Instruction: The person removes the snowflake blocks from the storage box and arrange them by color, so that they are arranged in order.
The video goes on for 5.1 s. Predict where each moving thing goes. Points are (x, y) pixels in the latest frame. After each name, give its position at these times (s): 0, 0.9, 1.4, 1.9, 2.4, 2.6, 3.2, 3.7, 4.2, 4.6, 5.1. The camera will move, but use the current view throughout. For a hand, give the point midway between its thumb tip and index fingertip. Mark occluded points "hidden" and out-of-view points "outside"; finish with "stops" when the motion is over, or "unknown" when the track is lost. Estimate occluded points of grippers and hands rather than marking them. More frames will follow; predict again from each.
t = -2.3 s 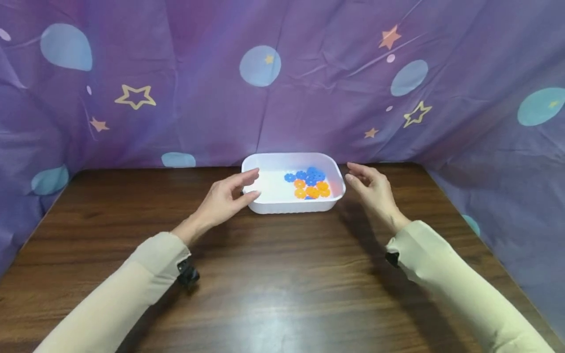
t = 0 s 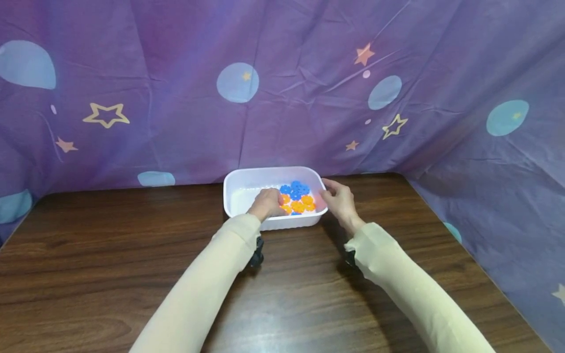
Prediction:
orange snowflake block: (287, 209) (287, 208) (288, 203) (286, 193) (263, 174) (236, 172) (188, 202) (182, 210) stops
left hand: (293, 209) (294, 208) (293, 204) (294, 190) (270, 172) (244, 171) (197, 199) (193, 205) (192, 206) (194, 195) (261, 181)

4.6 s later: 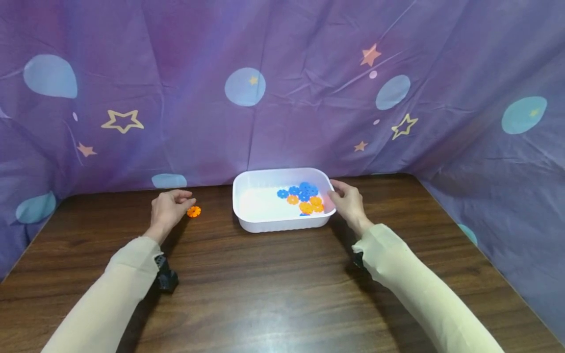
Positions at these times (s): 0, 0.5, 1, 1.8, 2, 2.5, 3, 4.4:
orange snowflake block: (305, 207) (305, 207) (305, 207) (305, 207) (305, 207) (305, 207) (307, 206) (302, 193)
left hand: (205, 196) (269, 183) (308, 199) (316, 207) (316, 207) (314, 208) (316, 207) (310, 192)

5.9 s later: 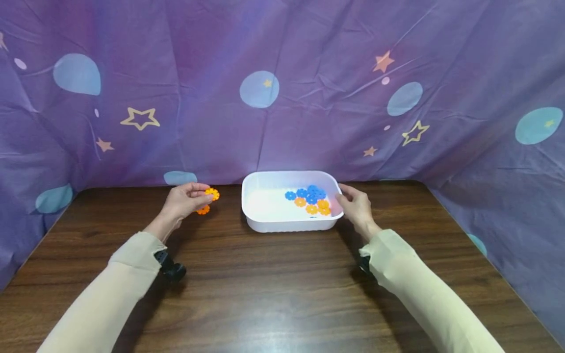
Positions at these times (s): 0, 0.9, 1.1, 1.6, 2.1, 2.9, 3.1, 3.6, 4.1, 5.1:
orange snowflake block: (212, 194) (184, 210) stops
left hand: (221, 192) (194, 208) (193, 209) (193, 209) (193, 205) (277, 188) (294, 192) (317, 201) (320, 207) (319, 209)

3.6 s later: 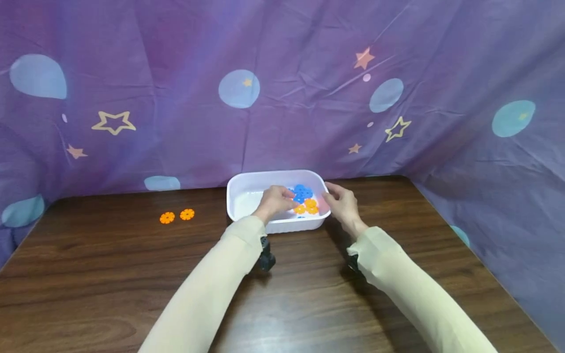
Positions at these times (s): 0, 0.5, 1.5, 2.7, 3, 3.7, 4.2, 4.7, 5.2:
orange snowflake block: (299, 209) (299, 209) (300, 208) (297, 206) (295, 197) (281, 187) (241, 189) (197, 198) (157, 212)
left hand: (304, 201) (307, 206) (306, 209) (305, 203) (303, 195) (287, 184) (249, 187) (206, 196) (168, 208)

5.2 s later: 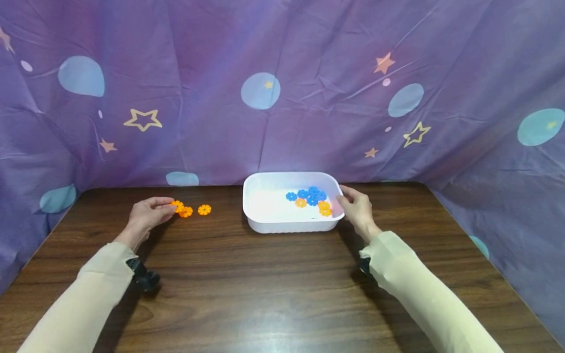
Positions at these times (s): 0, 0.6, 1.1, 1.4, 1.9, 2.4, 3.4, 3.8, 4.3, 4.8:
left hand: (186, 203) (179, 208) (177, 210) (178, 211) (176, 211) (176, 212) (241, 185) (291, 187) (306, 194) (308, 198)

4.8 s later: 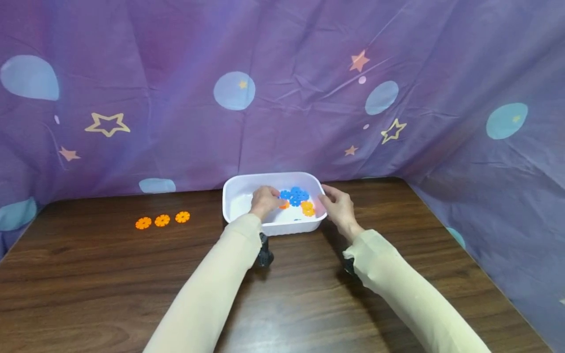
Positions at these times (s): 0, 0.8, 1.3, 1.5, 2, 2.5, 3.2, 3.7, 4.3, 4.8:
orange snowflake block: (283, 204) (283, 204) (283, 204) (284, 204) (284, 204) (285, 203) (283, 202) (283, 196) (278, 188) (265, 187)
left hand: (291, 199) (291, 202) (291, 204) (290, 204) (291, 205) (292, 205) (292, 202) (293, 194) (287, 187) (273, 186)

